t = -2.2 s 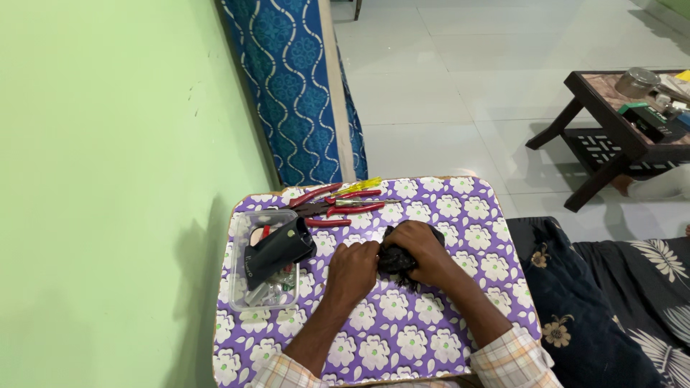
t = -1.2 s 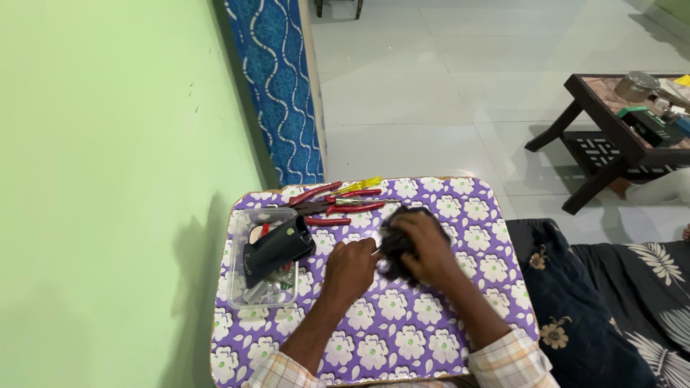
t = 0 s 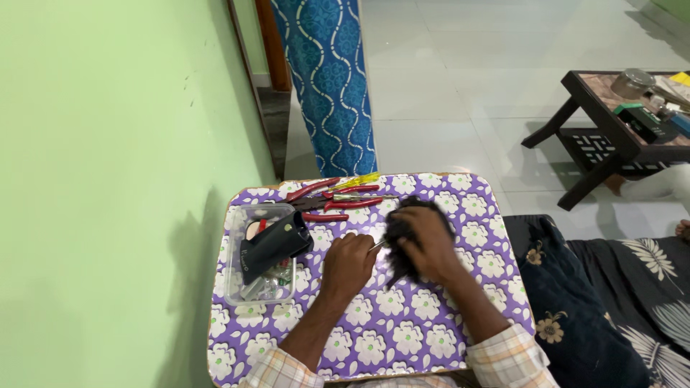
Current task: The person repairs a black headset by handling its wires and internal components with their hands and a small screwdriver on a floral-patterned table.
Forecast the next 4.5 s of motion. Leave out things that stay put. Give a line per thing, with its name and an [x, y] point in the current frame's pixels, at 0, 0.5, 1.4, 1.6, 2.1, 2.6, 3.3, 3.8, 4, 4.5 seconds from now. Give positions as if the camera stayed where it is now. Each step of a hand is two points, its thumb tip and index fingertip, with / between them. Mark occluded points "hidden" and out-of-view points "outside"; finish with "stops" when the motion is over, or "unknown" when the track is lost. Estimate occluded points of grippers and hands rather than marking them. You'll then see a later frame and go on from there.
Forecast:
black cloth rag: [408, 237] [399, 240] [395, 244] [417, 229] [399, 241] [394, 242] [405, 234] [394, 243] [407, 233] [412, 230]
right hand: [403, 242]/[398, 218] [384, 267]/[393, 223] [398, 262]/[380, 236] [423, 240]/[407, 212] [403, 257]/[389, 233] [403, 258]/[383, 232] [410, 249]/[398, 223] [397, 261]/[383, 235] [410, 249]/[397, 223] [415, 242]/[405, 217]

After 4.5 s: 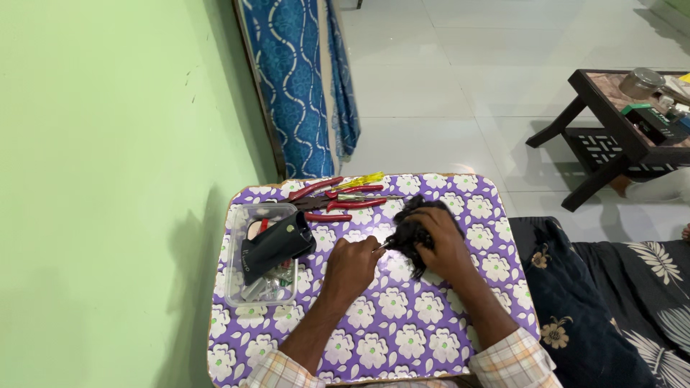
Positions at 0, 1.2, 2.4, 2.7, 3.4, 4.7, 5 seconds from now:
black cloth rag: [416, 232] [422, 228] [427, 226] [402, 244] [419, 233] [405, 240] [423, 232]
right hand: [418, 244]/[409, 218] [422, 237]/[414, 212] [430, 238]/[423, 211] [408, 261]/[398, 236] [422, 249]/[414, 218] [406, 257]/[397, 228] [418, 243]/[410, 220]

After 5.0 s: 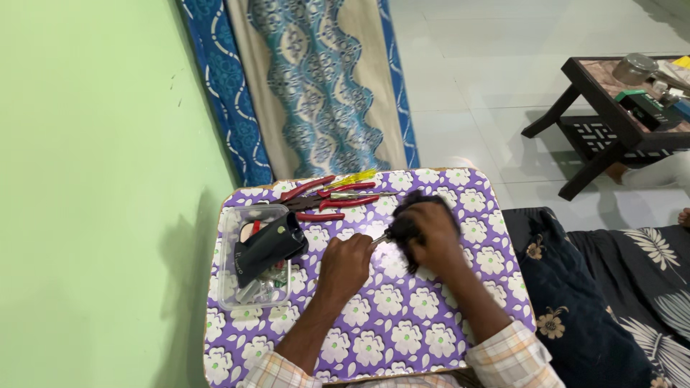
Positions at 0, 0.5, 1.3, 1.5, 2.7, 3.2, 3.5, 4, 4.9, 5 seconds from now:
black cloth rag: [415, 227] [391, 244] [401, 242] [400, 242] [421, 220] [408, 230] [425, 221] [408, 230] [420, 230] [420, 230]
right hand: [412, 239]/[402, 216] [393, 263]/[379, 239] [396, 258]/[388, 233] [397, 255]/[388, 235] [410, 232]/[407, 210] [404, 247]/[395, 222] [416, 235]/[410, 212] [400, 248]/[393, 224] [406, 222]/[408, 187] [407, 223]/[406, 189]

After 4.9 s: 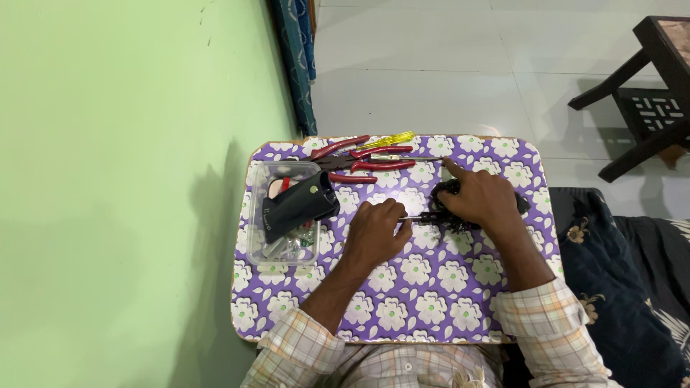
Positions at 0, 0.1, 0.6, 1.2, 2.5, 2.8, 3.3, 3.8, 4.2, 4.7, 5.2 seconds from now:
black cloth rag: [455, 205] [455, 205] [429, 207] [454, 193] [423, 207] [427, 204] [425, 203] [446, 198] [456, 191] [428, 207] [427, 207]
right hand: [442, 195]/[447, 159] [442, 196]/[445, 161] [418, 218]/[419, 194] [455, 204]/[449, 171] [428, 227]/[411, 202] [428, 224]/[410, 199] [435, 228]/[416, 205] [449, 209]/[433, 187] [459, 205]/[446, 179] [431, 229]/[418, 206] [422, 220]/[413, 204]

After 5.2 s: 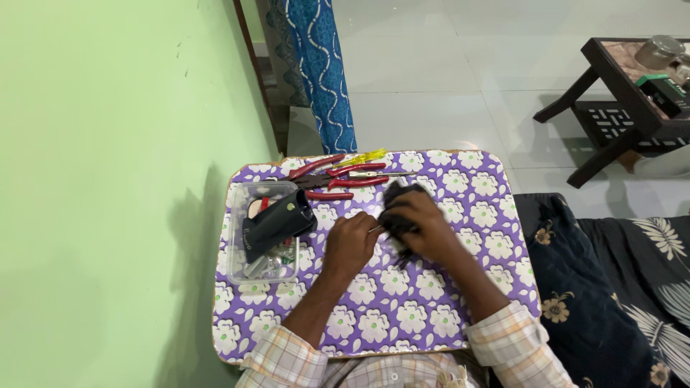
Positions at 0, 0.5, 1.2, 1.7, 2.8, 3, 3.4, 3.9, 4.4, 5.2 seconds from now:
black cloth rag: [401, 217] [427, 203] [408, 214] [415, 209] [427, 202] [404, 216] [400, 224] [411, 211] [432, 200] [422, 205]
black-handled screwdriver: [376, 227] [387, 217] stops
right hand: [398, 230]/[388, 215] [428, 212]/[425, 181] [410, 226]/[405, 193] [412, 222]/[411, 192] [427, 212]/[421, 183] [409, 234]/[395, 206] [399, 246]/[385, 218] [412, 224]/[399, 201] [427, 208]/[418, 187] [422, 215]/[418, 189]

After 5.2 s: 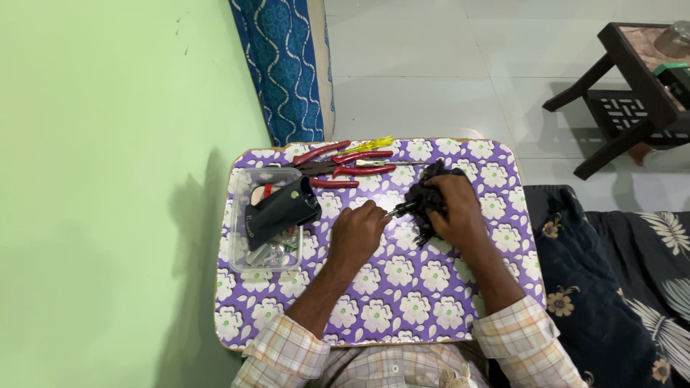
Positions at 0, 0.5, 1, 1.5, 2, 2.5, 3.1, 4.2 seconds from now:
black cloth rag: [431, 198] [418, 206] [405, 218] [434, 197] [434, 195] [412, 207] [427, 202] [405, 213]
right hand: [431, 208]/[428, 181] [418, 217]/[417, 189] [409, 234]/[399, 202] [437, 208]/[421, 186] [431, 202]/[436, 174] [412, 220]/[403, 194] [426, 213]/[417, 186] [406, 230]/[391, 205]

